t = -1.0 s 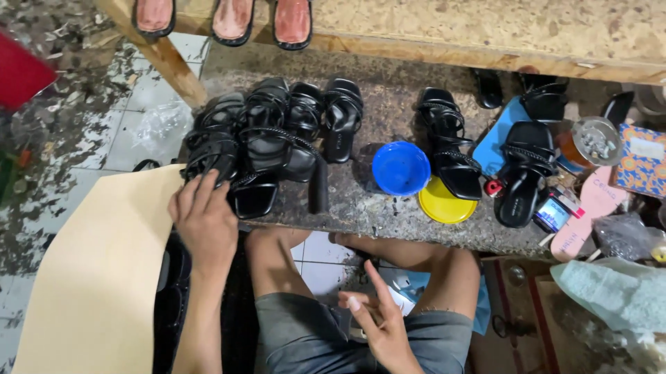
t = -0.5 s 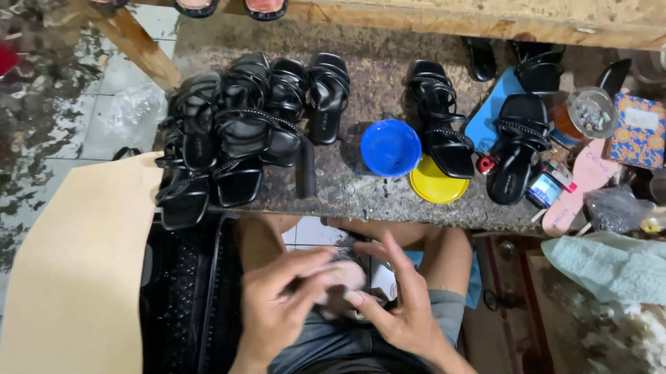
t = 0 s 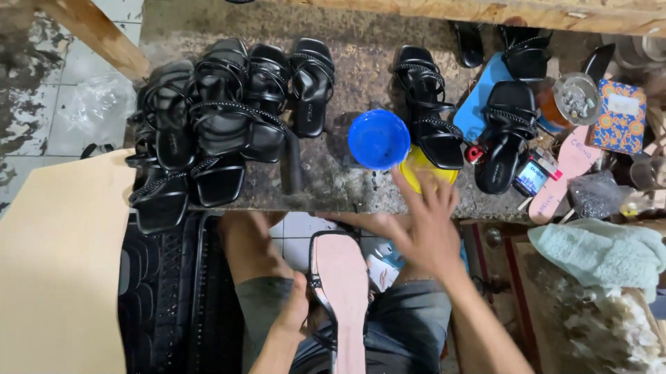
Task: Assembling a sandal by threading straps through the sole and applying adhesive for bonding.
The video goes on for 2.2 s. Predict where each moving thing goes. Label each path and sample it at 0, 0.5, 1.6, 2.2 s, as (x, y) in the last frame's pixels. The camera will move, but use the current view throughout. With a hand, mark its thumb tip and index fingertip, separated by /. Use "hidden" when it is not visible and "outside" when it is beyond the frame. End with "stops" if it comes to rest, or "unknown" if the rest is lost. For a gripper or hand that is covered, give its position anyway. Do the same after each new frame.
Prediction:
black strappy sandal with pink underside: (341, 296) (328, 290) (353, 310) (368, 310)
left hand: (301, 277)/(338, 287) (303, 292)/(320, 247) (348, 352)/(353, 293) (362, 365)/(373, 292)
right hand: (374, 220)/(390, 170) (367, 182)/(379, 143) outside/(364, 320) (391, 366)/(369, 320)

